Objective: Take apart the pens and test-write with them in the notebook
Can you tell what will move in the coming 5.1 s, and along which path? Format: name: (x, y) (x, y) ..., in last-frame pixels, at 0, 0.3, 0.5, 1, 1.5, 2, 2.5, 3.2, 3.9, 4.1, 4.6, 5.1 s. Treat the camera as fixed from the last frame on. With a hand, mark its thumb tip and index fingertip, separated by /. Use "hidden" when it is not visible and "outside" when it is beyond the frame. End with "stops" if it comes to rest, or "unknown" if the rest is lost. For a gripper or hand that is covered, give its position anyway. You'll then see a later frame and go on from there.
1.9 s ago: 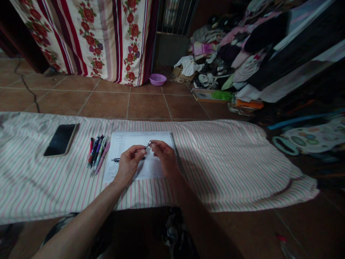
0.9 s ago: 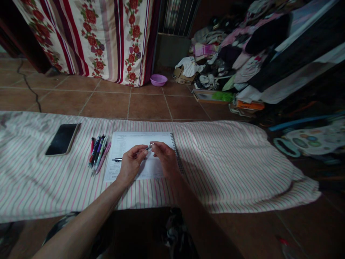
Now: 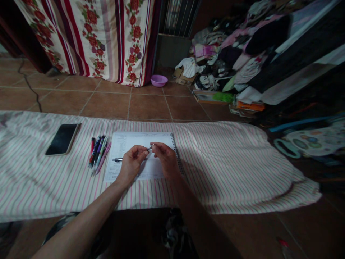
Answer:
silver pen tip with ink refill: (149, 148) (149, 148) (148, 148) (150, 146) (156, 145) (151, 147) (148, 146) (151, 148) stops
left hand: (149, 153)/(147, 151) (149, 152)/(147, 151) (148, 151)/(147, 150) (148, 150)/(148, 148) (141, 148)/(142, 148) (149, 153)/(148, 149) (147, 152)/(146, 149) (151, 155)/(150, 153) (151, 154)/(151, 149) stops
right hand: (153, 147)/(150, 144) (150, 149)/(149, 144) (150, 150)/(149, 146) (153, 148)/(151, 147) (160, 142)/(157, 140) (153, 146)/(151, 145) (154, 145)/(153, 139) (155, 145)/(153, 141) (154, 146)/(151, 143) (154, 147)/(151, 144) (153, 147)/(150, 145) (151, 148)/(149, 146)

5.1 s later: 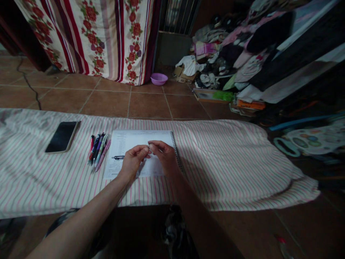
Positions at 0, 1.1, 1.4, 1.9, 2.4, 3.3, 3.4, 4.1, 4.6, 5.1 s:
black pen barrel: (129, 157) (129, 157) (129, 157) (129, 157) (129, 157) (129, 157) (129, 157) (128, 156) (134, 151) (137, 151)
silver pen tip with ink refill: (149, 147) (150, 146) (150, 147) (148, 144) (146, 142) (155, 142) (156, 142) (158, 140) (162, 138) (163, 134)
left hand: (150, 149)/(151, 149) (150, 150)/(152, 147) (151, 151)/(151, 146) (149, 147)/(146, 141) (147, 145)/(144, 138) (137, 155)/(141, 151) (137, 157)/(141, 152) (134, 159)/(140, 153) (134, 156)/(136, 153) (139, 155)/(140, 154)
right hand: (151, 145)/(149, 143) (153, 144)/(150, 142) (153, 144)/(150, 142) (149, 147)/(149, 142) (145, 149)/(146, 145) (156, 144)/(154, 140) (156, 143)/(154, 140) (158, 142)/(157, 139) (162, 137)/(161, 135) (164, 135)/(162, 132)

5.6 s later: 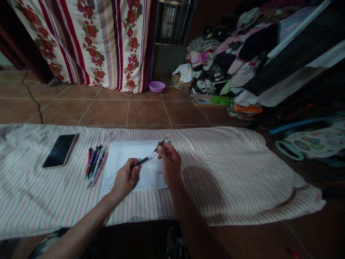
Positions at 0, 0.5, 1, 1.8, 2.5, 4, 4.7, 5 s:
black pen barrel: (136, 165) (138, 165) (139, 165) (139, 164) (142, 162) (130, 153) (134, 156) (133, 156)
silver pen tip with ink refill: (160, 146) (161, 145) (161, 145) (162, 146) (156, 146) (138, 143) (143, 146) (144, 147)
left hand: (138, 166)/(139, 166) (139, 167)/(139, 166) (140, 166)/(140, 165) (141, 166)/(141, 164) (144, 164)/(143, 162) (138, 156)/(135, 155) (141, 160)/(143, 153) (142, 160)/(144, 154)
right hand: (160, 147)/(159, 144) (161, 147)/(159, 144) (161, 147)/(159, 144) (162, 148)/(160, 146) (154, 151)/(152, 149) (142, 148)/(141, 140) (146, 147)/(141, 141) (146, 148)/(142, 143)

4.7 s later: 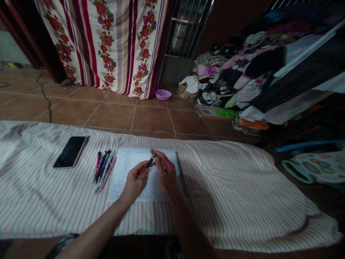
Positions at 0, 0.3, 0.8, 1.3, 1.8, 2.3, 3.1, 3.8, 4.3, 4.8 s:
silver pen tip with ink refill: (154, 156) (154, 157) (154, 156) (147, 152) (148, 153) (156, 156) (157, 160) (159, 163) (159, 164) (160, 161)
left hand: (151, 169)/(153, 163) (151, 170)/(153, 164) (152, 170)/(152, 164) (149, 165)/(148, 160) (148, 165)/(147, 161) (154, 170)/(153, 165) (153, 172)/(154, 167) (150, 171)/(155, 166) (150, 172)/(155, 166) (153, 173)/(156, 170)
right hand: (157, 158)/(152, 151) (157, 158)/(152, 153) (154, 159)/(153, 153) (158, 158)/(155, 153) (157, 159)/(154, 154) (159, 160)/(157, 153) (159, 160)/(156, 157) (159, 162)/(158, 161) (158, 163)/(159, 163) (162, 163)/(158, 156)

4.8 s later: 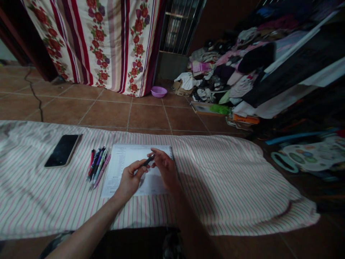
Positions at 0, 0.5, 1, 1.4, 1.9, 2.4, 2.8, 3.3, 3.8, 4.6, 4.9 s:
right hand: (155, 157)/(151, 150) (153, 157)/(150, 156) (152, 159)/(153, 158) (152, 158)/(154, 158) (154, 158)/(150, 153) (151, 160)/(153, 159) (154, 160)/(151, 154) (151, 162)/(151, 159) (154, 161)/(152, 157) (154, 161)/(152, 157) (152, 162)/(154, 161)

